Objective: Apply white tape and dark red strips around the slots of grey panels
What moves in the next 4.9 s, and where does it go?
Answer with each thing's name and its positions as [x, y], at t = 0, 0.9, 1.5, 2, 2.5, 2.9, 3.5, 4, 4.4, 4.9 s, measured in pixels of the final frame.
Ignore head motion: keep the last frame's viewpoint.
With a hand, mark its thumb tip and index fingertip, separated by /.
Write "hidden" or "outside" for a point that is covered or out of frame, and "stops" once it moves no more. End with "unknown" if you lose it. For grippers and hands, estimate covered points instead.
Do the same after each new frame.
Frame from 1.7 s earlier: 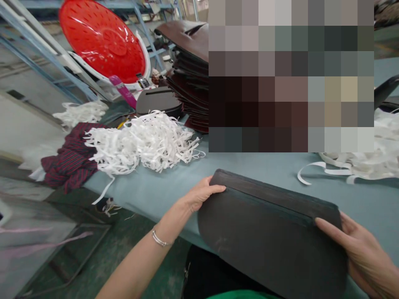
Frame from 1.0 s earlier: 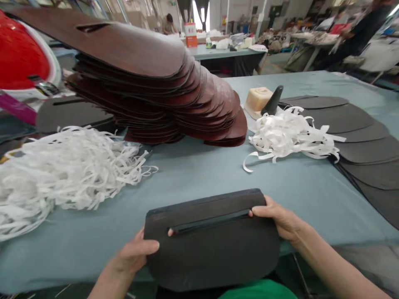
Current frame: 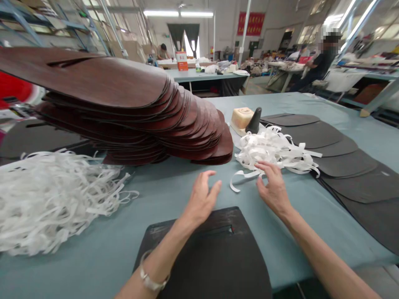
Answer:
grey slotted panel: [203, 257] [203, 257] [203, 257] [203, 257] [203, 257] [203, 257] [203, 257] [203, 257] [203, 257] outside
wide white tape strip: [242, 174] [199, 241] [199, 252] [193, 230] [192, 234] [195, 231] [194, 229] [188, 231] [189, 230] [185, 225]
left hand: [218, 184]/[215, 174] [193, 244]/[193, 250] [148, 271]/[151, 276] [140, 248]/[139, 256] [133, 249]/[135, 253] [138, 251]/[138, 253] [134, 253]/[136, 257] [140, 250]/[136, 259] [142, 262]/[151, 248] [153, 245]/[155, 225]
right hand: [261, 179]/[255, 167] [200, 241]/[202, 252] [231, 250]/[231, 247] unknown

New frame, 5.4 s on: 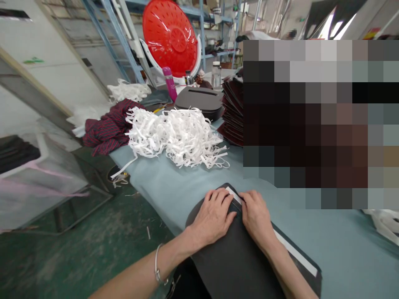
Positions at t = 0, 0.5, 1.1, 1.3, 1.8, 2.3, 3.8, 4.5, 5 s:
grey slotted panel: [243, 253] [244, 266] [250, 278] [250, 281] [242, 272] [237, 265] [253, 251] stops
wide white tape strip: [274, 233] [274, 234] [266, 229] [272, 236] [265, 227] [258, 222] [269, 229] stops
narrow white tape strip: hidden hidden hidden hidden hidden hidden [261, 193] [264, 191] [277, 197]
left hand: [235, 214]/[236, 198] [235, 209]/[239, 198] [235, 211]/[239, 197] [234, 211]/[244, 202] [239, 213]/[246, 204] [231, 206]/[238, 203] [254, 189]/[257, 174] [241, 168]/[245, 169] [234, 155]/[244, 141]
right hand: [246, 201]/[241, 199] [240, 204]/[237, 200] [311, 282]/[296, 258] [311, 275]/[302, 264] [255, 223]/[250, 215] [269, 237]/[273, 242] [272, 207]/[269, 215] [290, 212]/[282, 220] [301, 222]/[290, 228]

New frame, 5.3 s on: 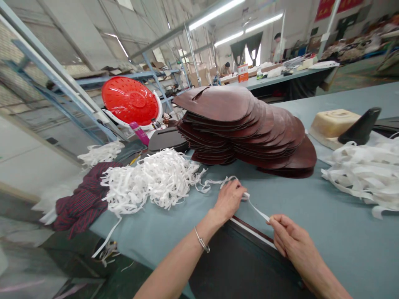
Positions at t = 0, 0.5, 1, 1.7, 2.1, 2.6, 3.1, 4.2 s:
narrow white tape strip: [252, 205] [243, 216] [245, 211] [252, 214] [254, 238] [255, 251] [250, 246] [252, 246]
left hand: [241, 194]/[246, 188] [204, 176]/[205, 161] [226, 192]/[229, 193] [198, 180]/[201, 175] [245, 234]/[246, 246] [219, 244]/[218, 249] [210, 232]/[212, 235] [215, 242]/[220, 234]
right hand: [269, 217]/[270, 226] [271, 239]/[273, 253] [267, 231]/[271, 246] [281, 231]/[282, 244] [269, 248]/[272, 256] [293, 262]/[296, 262] [290, 268]/[299, 271] [295, 263]/[302, 275]

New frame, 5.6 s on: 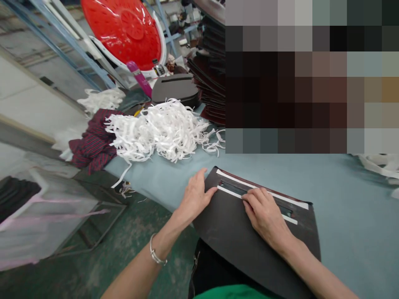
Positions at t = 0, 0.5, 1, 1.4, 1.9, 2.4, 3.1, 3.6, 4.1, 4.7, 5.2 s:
grey slotted panel: [256, 233] [256, 233] [256, 233] [256, 233] [239, 218] [239, 219] [242, 226] [233, 228] [229, 225] [224, 227] [239, 189]
wide white tape strip: [261, 189] [261, 189] [261, 189] [261, 189] [251, 183] [253, 182] [255, 187] [255, 196] [252, 195] [262, 200] [239, 214]
narrow white tape strip: [240, 196] [242, 191] [251, 197] [251, 198] [244, 195] [250, 197] [248, 200] [239, 201] [231, 193] [243, 219] [239, 196]
left hand: [214, 186]/[209, 171] [213, 181]/[211, 171] [213, 184]/[217, 169] [215, 184]/[222, 176] [215, 185]/[221, 178] [215, 185]/[221, 176] [236, 208]/[237, 189] [226, 194]/[223, 177] [223, 194]/[231, 187] [229, 213]/[230, 188] [228, 162]/[232, 154]
right hand: [248, 201]/[243, 200] [254, 200]/[256, 199] [226, 181]/[219, 177] [225, 186]/[222, 183] [276, 219]/[268, 214] [222, 186]/[220, 180] [275, 231]/[267, 216] [264, 239]/[253, 224] [237, 207]/[232, 196] [243, 222]/[245, 218] [241, 149]/[240, 150]

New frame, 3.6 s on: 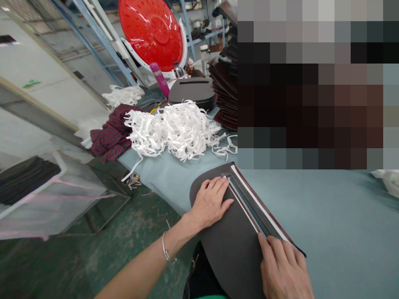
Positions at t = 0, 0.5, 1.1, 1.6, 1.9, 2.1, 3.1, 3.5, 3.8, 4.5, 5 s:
grey slotted panel: [237, 237] [233, 233] [227, 234] [246, 196] stops
wide white tape strip: [262, 207] [258, 205] [269, 213] [242, 222] stops
narrow white tape strip: [244, 209] [237, 199] [247, 229] [244, 204] stops
narrow white tape strip: [227, 146] [227, 146] [227, 146] [227, 146] [237, 139] [252, 148] [269, 193] [242, 222] [234, 213] stops
left hand: [232, 200]/[231, 182] [229, 200]/[238, 194] [234, 220]/[238, 195] [238, 168]/[242, 160] [232, 154]/[235, 150] [219, 148]/[224, 145] [269, 187]/[269, 192] [214, 209]/[213, 212] [204, 200]/[203, 202] stops
right hand: [268, 254]/[258, 236] [243, 215]/[238, 203] [248, 232]/[250, 228] [252, 157]/[251, 157] [241, 145]/[246, 151] [267, 162]/[271, 169] [275, 193]/[278, 201] [278, 232]/[281, 238] [272, 225]/[275, 228] [273, 226]/[278, 228] [274, 225]/[278, 228]

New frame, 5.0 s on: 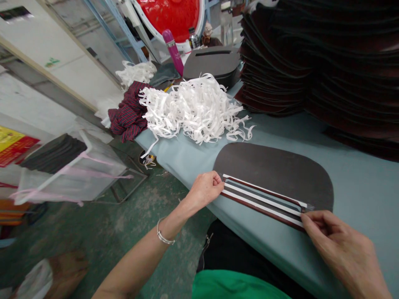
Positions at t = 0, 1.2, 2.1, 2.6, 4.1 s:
narrow white tape strip: [262, 199] [276, 193] [257, 180] [277, 197] [286, 200]
left hand: [221, 184]/[221, 186] [240, 202]/[245, 184] [242, 183]/[241, 168] [240, 182]/[240, 166] [239, 182]/[249, 173]
right hand: [304, 218]/[307, 221] [311, 217]/[307, 214] [282, 192]/[284, 197] [249, 175]/[242, 172] [313, 231]/[306, 217]

